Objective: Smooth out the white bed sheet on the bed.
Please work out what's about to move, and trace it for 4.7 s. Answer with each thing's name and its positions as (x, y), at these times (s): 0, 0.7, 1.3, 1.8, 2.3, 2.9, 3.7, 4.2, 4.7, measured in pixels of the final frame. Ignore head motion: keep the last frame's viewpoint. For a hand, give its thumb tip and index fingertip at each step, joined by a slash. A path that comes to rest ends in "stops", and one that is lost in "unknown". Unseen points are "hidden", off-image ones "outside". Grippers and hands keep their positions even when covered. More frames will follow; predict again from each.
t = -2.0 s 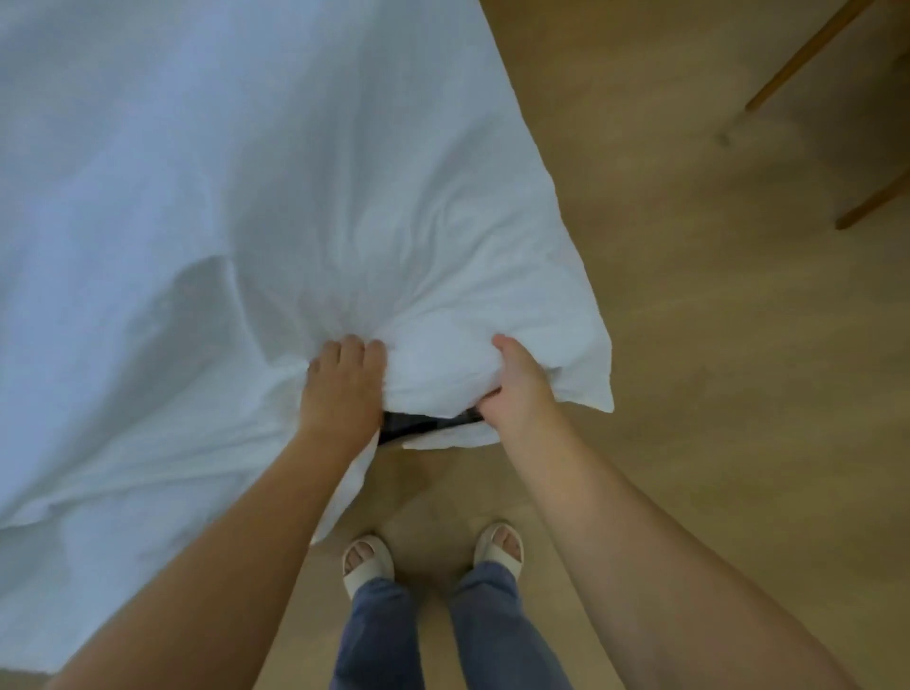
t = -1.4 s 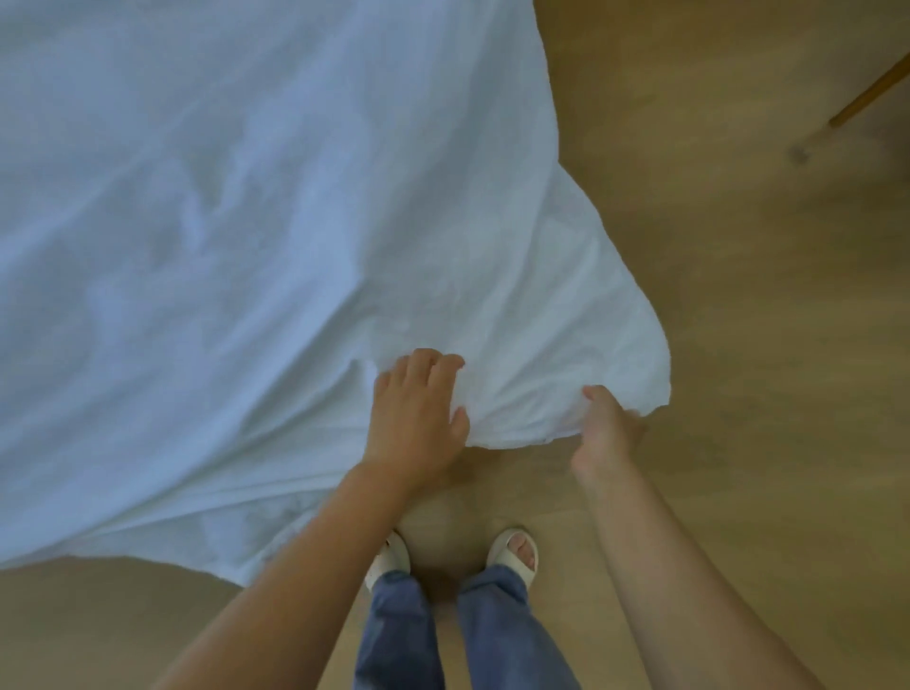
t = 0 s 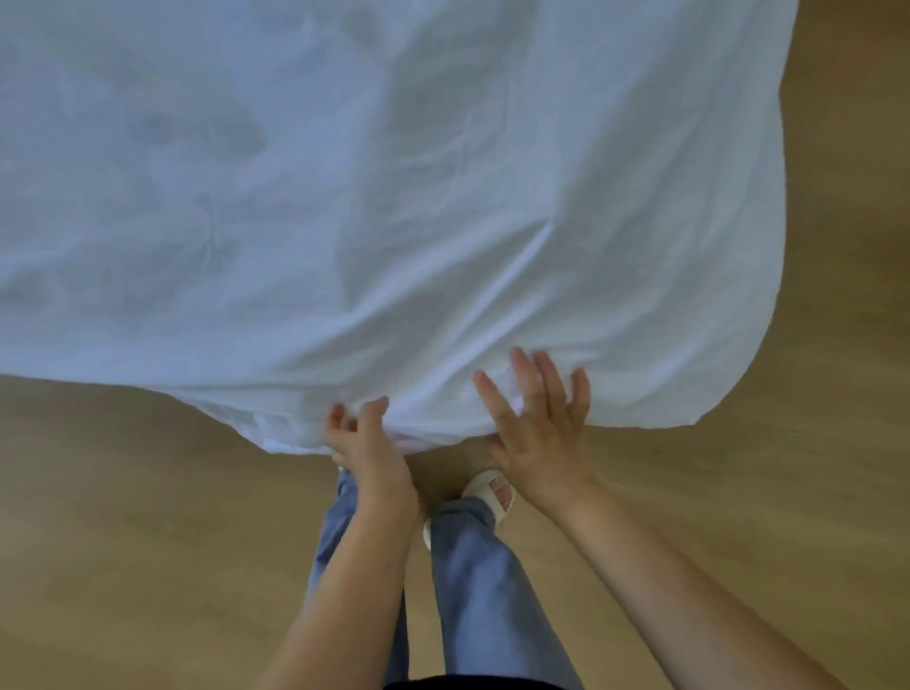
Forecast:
white bed sheet (duvet cover): (391, 213) (134, 109) (39, 50) outside outside (146, 31) (9, 136) (95, 148) (39, 150)
left hand: (384, 390)/(347, 403) (157, 218)/(131, 200) (17, 239)/outside outside (155, 147)/(108, 178) (222, 295)/(240, 297) (15, 391)/(116, 348) (171, 406)/(194, 398) (37, 400)/(145, 380)
right hand: (502, 423)/(481, 365) (251, 271)/(175, 175) (186, 280)/(54, 127) outside outside (168, 133)/outside (149, 307)/(104, 294) (150, 411)/(140, 411) (121, 384)/(96, 347)

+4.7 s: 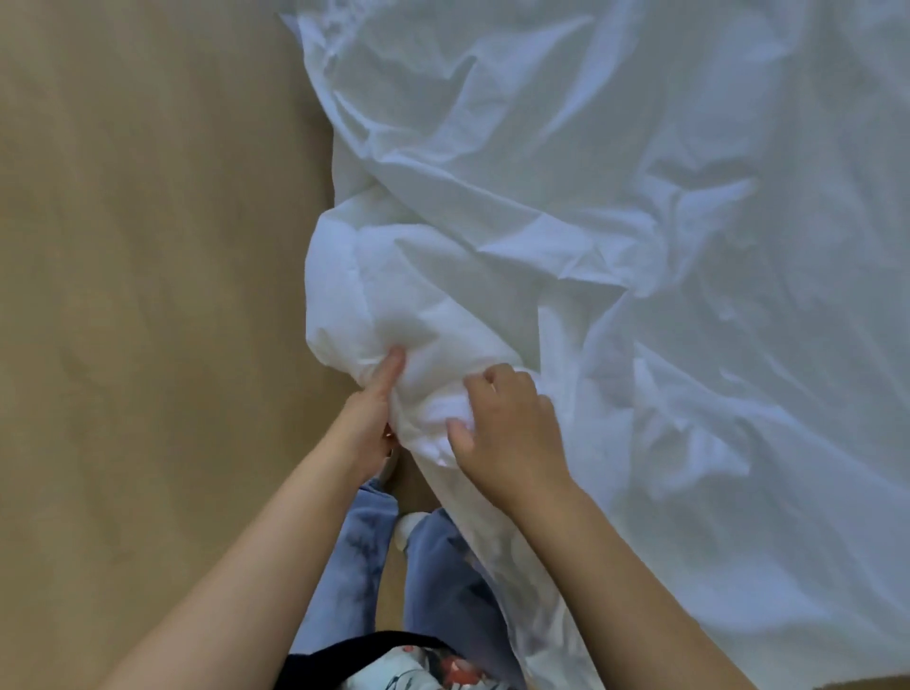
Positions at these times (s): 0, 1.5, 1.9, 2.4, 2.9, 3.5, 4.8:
white bed sheet (duvet cover): (626, 306) (652, 433) (718, 521) (819, 628) outside outside outside
left hand: (401, 341)/(418, 363) (677, 670)/(719, 603) outside outside outside outside outside
right hand: (455, 412)/(468, 367) outside/(700, 689) outside outside outside outside outside

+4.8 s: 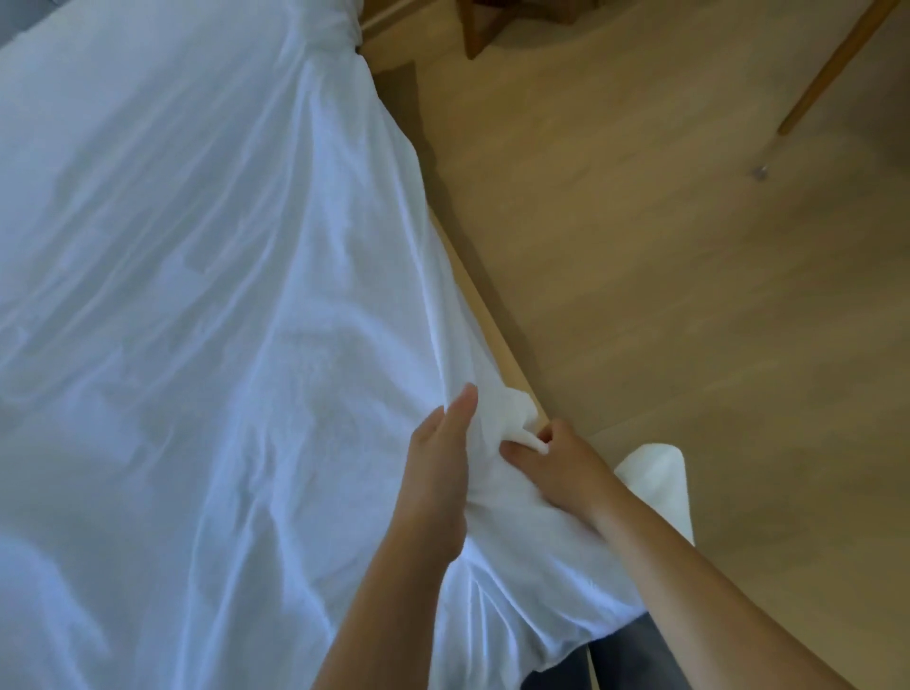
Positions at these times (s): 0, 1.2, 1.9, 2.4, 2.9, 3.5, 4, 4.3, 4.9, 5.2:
white bed sheet (duvet cover): (242, 356) (319, 411) (285, 442) (264, 435) (221, 435) (220, 452) (240, 441) (205, 446) (156, 428) (205, 459)
left hand: (475, 391)/(503, 407) (534, 492)/(485, 532) (546, 554)/(530, 600) (432, 416)/(426, 439) (250, 484)/(254, 515) (410, 456)/(399, 468) (413, 448)/(389, 440) (371, 416)/(349, 464) (230, 425)/(232, 443) (316, 445)/(309, 464)
right hand: (497, 440)/(530, 435) (647, 592)/(653, 623) (570, 460)/(560, 457) (500, 466)/(523, 458) (459, 469)/(488, 448) (473, 465)/(487, 479) (473, 457)/(480, 457) (479, 442)/(489, 463) (414, 444)/(437, 480) (404, 492)/(449, 469)

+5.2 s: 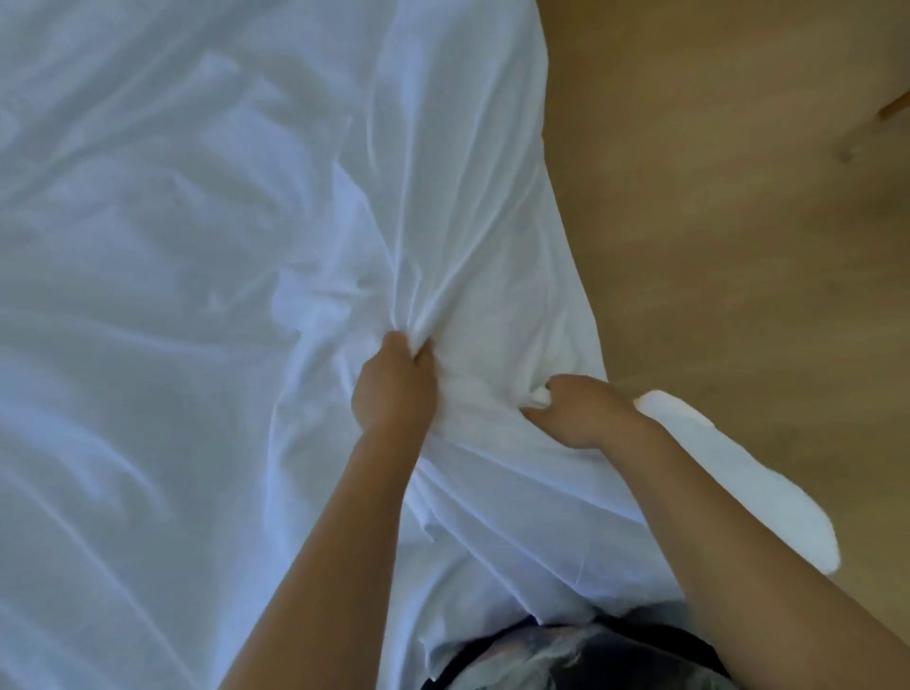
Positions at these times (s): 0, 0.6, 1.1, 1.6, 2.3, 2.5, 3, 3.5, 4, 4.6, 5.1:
white bed sheet (duvet cover): (291, 327) (430, 331) (416, 311) (410, 251) (412, 163) (415, 148) (430, 84) (355, 163) (366, 237) (382, 296) (450, 322)
left hand: (420, 337)/(404, 356) (569, 338)/(493, 329) (560, 336)/(513, 327) (567, 220)/(535, 209) (587, 132)/(571, 136) (631, 135)/(641, 112) (530, 5)/outside (384, 160)/(401, 194) (469, 245)/(453, 246) (495, 281)/(494, 301) (585, 282)/(578, 312)
right hand: (506, 405)/(538, 391) (776, 375)/(789, 369) (687, 382)/(710, 366) (608, 249)/(619, 238) (548, 152)/(542, 169) (535, 113)/(527, 168) outside/(477, 19) (541, 142)/(555, 143) (500, 230)/(516, 211) (509, 337)/(526, 322) (670, 321)/(675, 316)

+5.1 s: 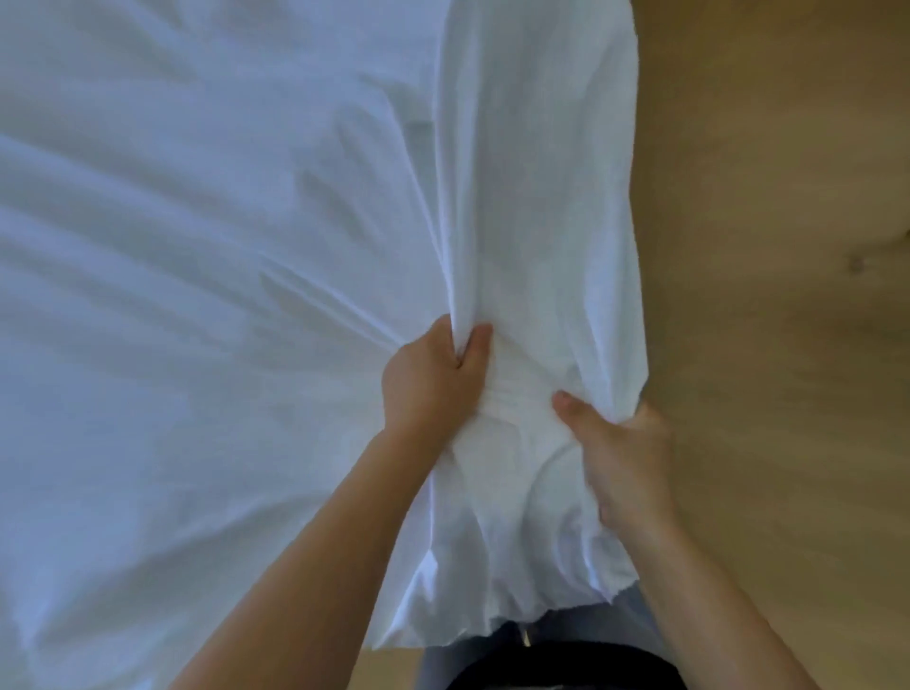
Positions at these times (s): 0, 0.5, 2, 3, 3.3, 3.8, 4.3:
white bed sheet (duvet cover): (306, 313) (275, 269) outside outside outside outside outside
left hand: (475, 318)/(461, 347) (441, 358)/(428, 379) outside outside outside outside outside
right hand: (550, 392)/(561, 388) (508, 390)/(550, 371) outside outside outside outside outside

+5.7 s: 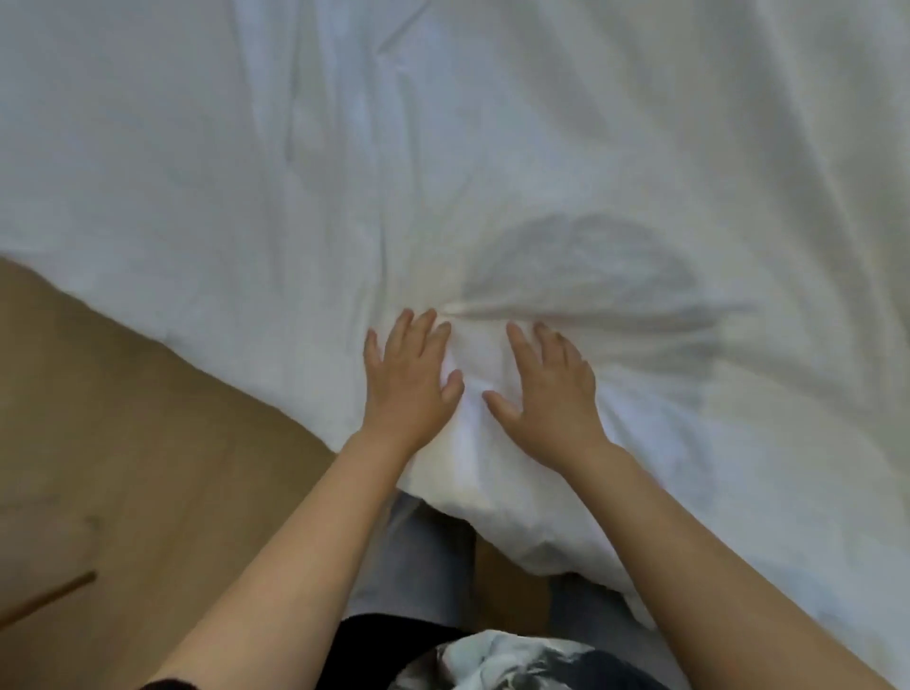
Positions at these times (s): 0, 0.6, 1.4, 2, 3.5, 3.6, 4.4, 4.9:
white bed sheet (duvet cover): (540, 242) (457, 305) (599, 405) (640, 405) (686, 469) (679, 489) (670, 477) (613, 428)
left hand: (454, 364)/(441, 313) (367, 423)/(393, 415) (472, 507)/(480, 502) (608, 543)/(581, 507) (668, 635)/(671, 635) (656, 622)/(656, 614) (545, 559)/(562, 556) (524, 551)/(549, 555)
right hand: (482, 386)/(512, 315) (389, 426)/(410, 364) (577, 517)/(564, 468) (677, 479)/(685, 487) (800, 559)/(820, 547) (794, 586)/(841, 553) (631, 554)/(648, 496) (649, 452)/(665, 512)

